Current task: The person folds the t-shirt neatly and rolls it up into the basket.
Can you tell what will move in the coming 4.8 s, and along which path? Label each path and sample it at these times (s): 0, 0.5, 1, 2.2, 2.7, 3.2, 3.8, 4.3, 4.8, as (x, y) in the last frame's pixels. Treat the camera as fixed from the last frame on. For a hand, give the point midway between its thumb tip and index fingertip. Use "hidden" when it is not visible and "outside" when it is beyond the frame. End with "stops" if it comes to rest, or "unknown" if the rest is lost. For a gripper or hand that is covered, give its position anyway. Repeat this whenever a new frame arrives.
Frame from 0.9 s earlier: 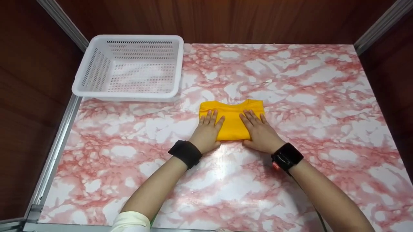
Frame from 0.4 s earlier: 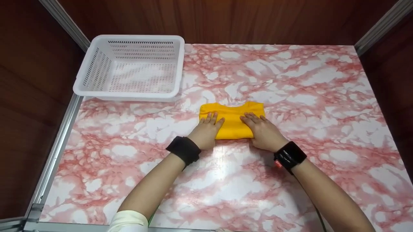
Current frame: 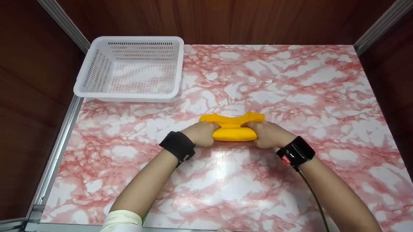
yellow t-shirt: (233, 127) (234, 136) (232, 124) (230, 125) (219, 114) (180, 80) (147, 68) (142, 76) (143, 81)
left hand: (219, 131) (212, 133) (205, 114) (206, 114) (195, 100) (154, 65) (121, 57) (125, 63) (124, 68)
right hand: (251, 132) (255, 131) (255, 109) (258, 111) (250, 97) (218, 65) (179, 58) (166, 66) (165, 71)

